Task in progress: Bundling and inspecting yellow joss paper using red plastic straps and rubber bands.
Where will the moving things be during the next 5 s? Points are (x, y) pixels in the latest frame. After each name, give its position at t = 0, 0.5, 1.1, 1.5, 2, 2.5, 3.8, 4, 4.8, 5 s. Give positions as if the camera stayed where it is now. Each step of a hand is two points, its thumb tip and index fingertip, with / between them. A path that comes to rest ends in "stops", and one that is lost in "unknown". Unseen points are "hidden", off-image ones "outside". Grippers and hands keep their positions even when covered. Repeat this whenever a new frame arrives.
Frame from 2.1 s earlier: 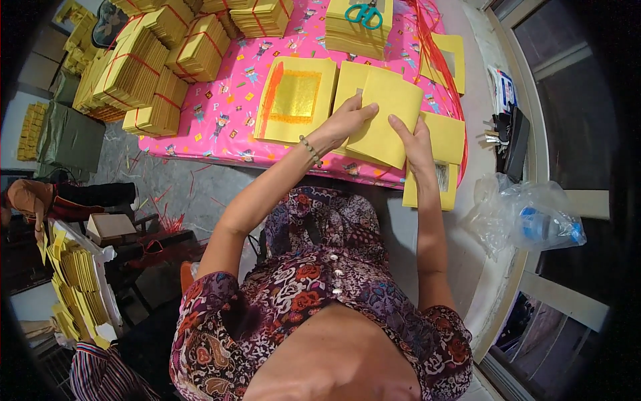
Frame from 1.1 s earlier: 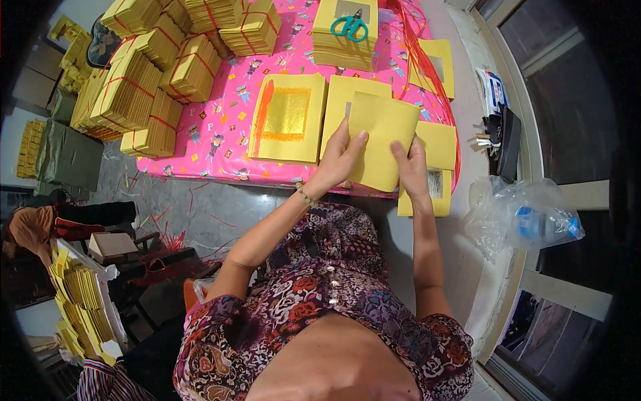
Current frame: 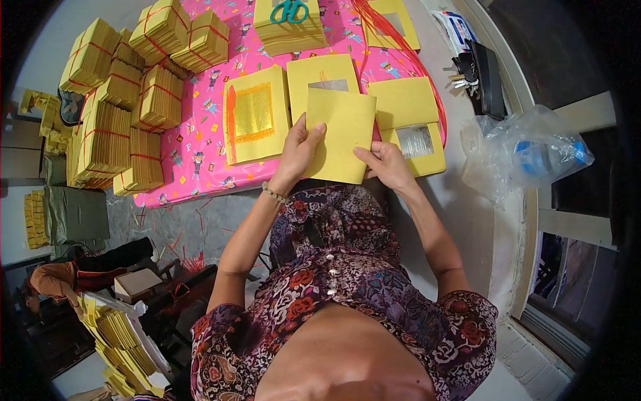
folded yellow joss paper: (340, 135) (342, 151) (320, 135) (319, 129) (338, 90) (380, 69) hidden hidden hidden hidden
yellow joss paper with silver foil: (409, 125) (409, 125) (409, 128) (411, 112) (407, 96) (410, 81) (392, 74) (393, 76) (405, 101) (404, 105)
red plastic strap: hidden hidden hidden hidden hidden hidden hidden (377, 33) (370, 136) (370, 136)
left hand: (322, 123)/(324, 112) (331, 140)/(332, 125) (306, 121)/(309, 111) (304, 115)/(307, 107) (327, 71)/(330, 72) (374, 54)/(378, 63) (391, 66)/(382, 64) (390, 69)/(384, 58) (400, 140)/(403, 86) (394, 143)/(399, 91)
right hand: (355, 152)/(350, 153) (373, 135)/(368, 137) (409, 179)/(408, 173) (409, 131)/(414, 125) (405, 115)/(412, 107) (396, 99)/(404, 92) (415, 85)/(427, 82) (415, 88)/(429, 83) (422, 119)/(433, 115) (421, 121)/(432, 118)

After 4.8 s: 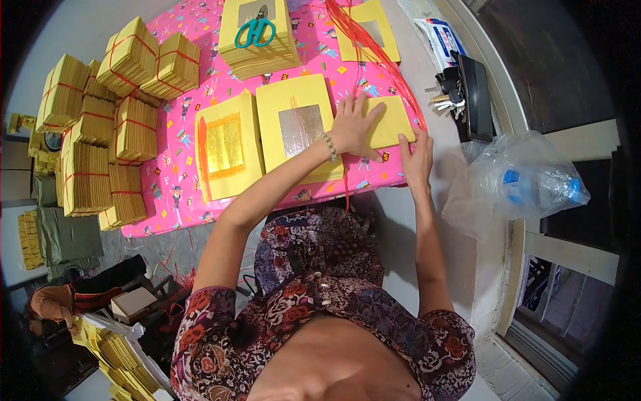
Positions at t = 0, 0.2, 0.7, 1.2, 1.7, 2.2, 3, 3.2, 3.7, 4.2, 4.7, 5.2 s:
yellow joss paper with silver foil: (383, 122) (381, 126) (380, 125) (381, 125) (378, 126) (378, 126) (367, 129) stops
left hand: (378, 161)/(381, 103) (372, 164)/(378, 108) (384, 160)/(382, 106) (384, 160)/(381, 106) (382, 161)/(379, 107) (384, 165)/(381, 105) (302, 175)/(299, 145) (302, 183)/(300, 152) (302, 180)/(301, 152) (302, 179)/(300, 157) stops
right hand: (402, 137)/(414, 131) (400, 139)/(412, 134) (411, 135)/(415, 137) (410, 134)/(413, 136) (408, 138)/(413, 134) (387, 146)/(387, 124) (379, 138)/(378, 114) (352, 122)/(350, 99) (299, 79)/(302, 73) (308, 86)/(308, 73) (329, 173)/(325, 157) (328, 167)/(329, 161)

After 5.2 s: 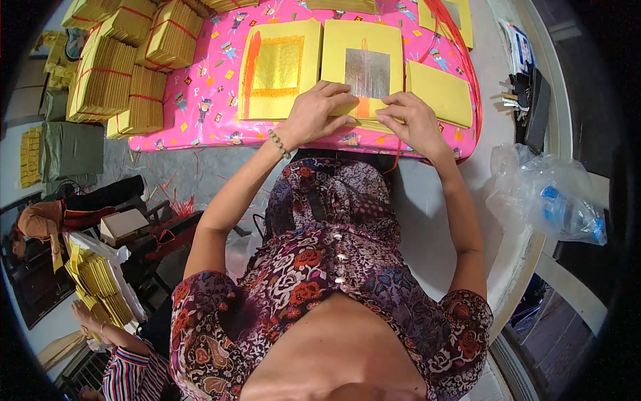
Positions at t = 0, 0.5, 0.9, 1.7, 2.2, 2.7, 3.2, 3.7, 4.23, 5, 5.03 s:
yellow joss paper with silver foil: (366, 73) (365, 73) (367, 71) (368, 69) (366, 72) (365, 71) (367, 69) (352, 24) (335, 48) (386, 96) (386, 97)
left hand: (350, 120)/(354, 100) (350, 119)/(353, 99) (349, 109)/(356, 90) (341, 108)/(371, 84) (349, 116)/(365, 89) (367, 123)/(367, 82) (354, 107)/(367, 79) (314, 60)/(319, 42) (286, 69)/(286, 58) (362, 92)/(373, 82) (365, 94)/(375, 84)
right hand: (384, 119)/(385, 114) (383, 116)/(385, 112) (387, 109)/(391, 102) (402, 133)/(403, 119) (402, 127)/(405, 114) (404, 116)/(401, 105) (404, 109)/(403, 99) (415, 58)/(415, 46) (405, 35)/(389, 37) (391, 66)/(372, 58) (394, 67)/(375, 60)

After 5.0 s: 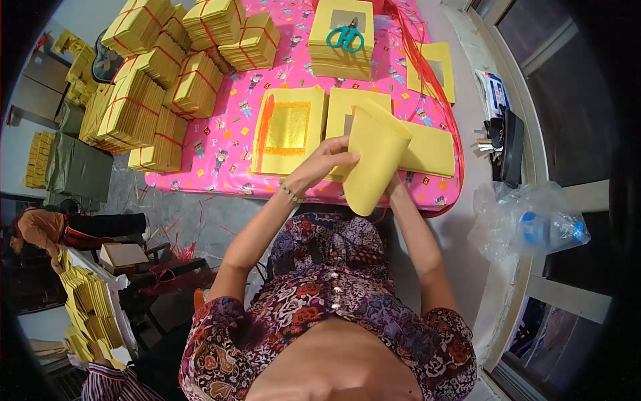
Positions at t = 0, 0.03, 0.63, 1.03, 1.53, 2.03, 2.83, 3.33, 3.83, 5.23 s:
yellow joss paper with silver foil: (377, 155) (376, 156) (379, 150) (382, 154) (380, 154) (381, 154) (391, 165) (382, 179) (384, 180) (433, 145)
left hand: (356, 152)/(366, 143) (359, 154)/(368, 145) (368, 150)/(366, 134) (370, 152)/(372, 134) (374, 140)/(367, 118) (376, 138)/(376, 124) (378, 156)/(379, 135) (370, 163)/(373, 144) (371, 162)/(375, 146) (414, 132)/(405, 115)
right hand: (381, 129)/(366, 122) (384, 130)/(369, 123) (389, 154)/(394, 136) (395, 155)/(394, 141) (393, 150)/(394, 138) (396, 149)/(393, 139) (411, 160)/(402, 154) (411, 158)/(404, 161) (392, 194)/(384, 197) (457, 162)/(450, 160)

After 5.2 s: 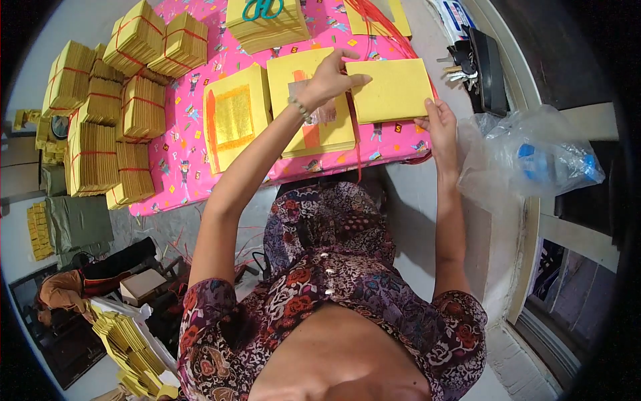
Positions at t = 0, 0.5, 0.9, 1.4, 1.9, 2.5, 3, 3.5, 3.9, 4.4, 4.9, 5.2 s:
yellow joss paper with silver foil and orange mark: (311, 104) (311, 104) (311, 104) (311, 104) (311, 104) (307, 103) (307, 104) (307, 104) (305, 102) (297, 84) (306, 72) (308, 71)
left hand: (370, 79)/(357, 64) (368, 90)/(360, 70) (368, 89)/(362, 70) (365, 85)/(359, 62) (309, 149)/(307, 129) (308, 148)/(309, 136) (306, 144)/(307, 138) (305, 144)/(304, 139) (306, 139)/(301, 136) (315, 136)/(317, 112) (331, 108)/(320, 71) (331, 104)/(319, 70)
right hand: (430, 100)/(421, 99) (418, 105)/(419, 107) (419, 103)/(431, 98) (391, 107)/(396, 91) (351, 128)/(350, 112) (339, 141)/(340, 132) (338, 136)/(341, 131) (338, 136)/(342, 132) (335, 139)/(335, 127) (330, 79)/(335, 76) (315, 48)/(318, 46) (308, 51)/(308, 48)

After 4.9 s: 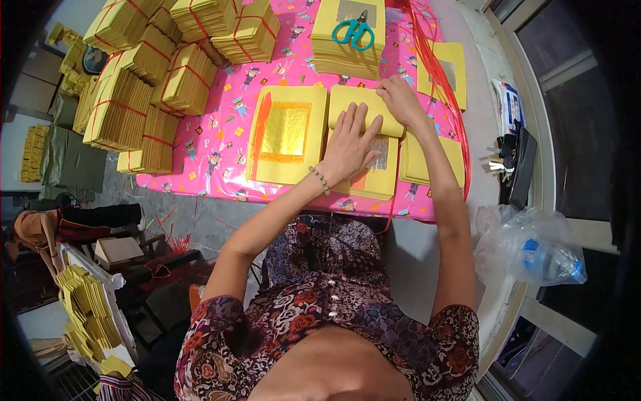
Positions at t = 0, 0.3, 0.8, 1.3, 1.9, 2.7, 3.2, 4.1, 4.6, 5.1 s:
yellow joss paper with silver foil and orange mark: (368, 111) (368, 111) (368, 112) (368, 112) (366, 112) (365, 109) (365, 109) (400, 86) (435, 142) (428, 153)
left hand: (377, 153)/(381, 116) (377, 149)/(379, 114) (377, 148)/(378, 115) (377, 149)/(378, 117) (375, 148)/(376, 118) (364, 160)/(364, 126) (362, 154)/(362, 124) (369, 106)/(376, 96) (415, 163)/(435, 157) (410, 175)/(430, 165)
right hand: (379, 90)/(382, 88) (371, 89)/(370, 85) (366, 91)/(365, 88) (364, 92)/(364, 89) (385, 145)/(385, 131) (379, 151)/(373, 127) (380, 146)/(376, 128) (420, 103)/(435, 98) (462, 163)/(464, 153) (450, 170)/(457, 164)

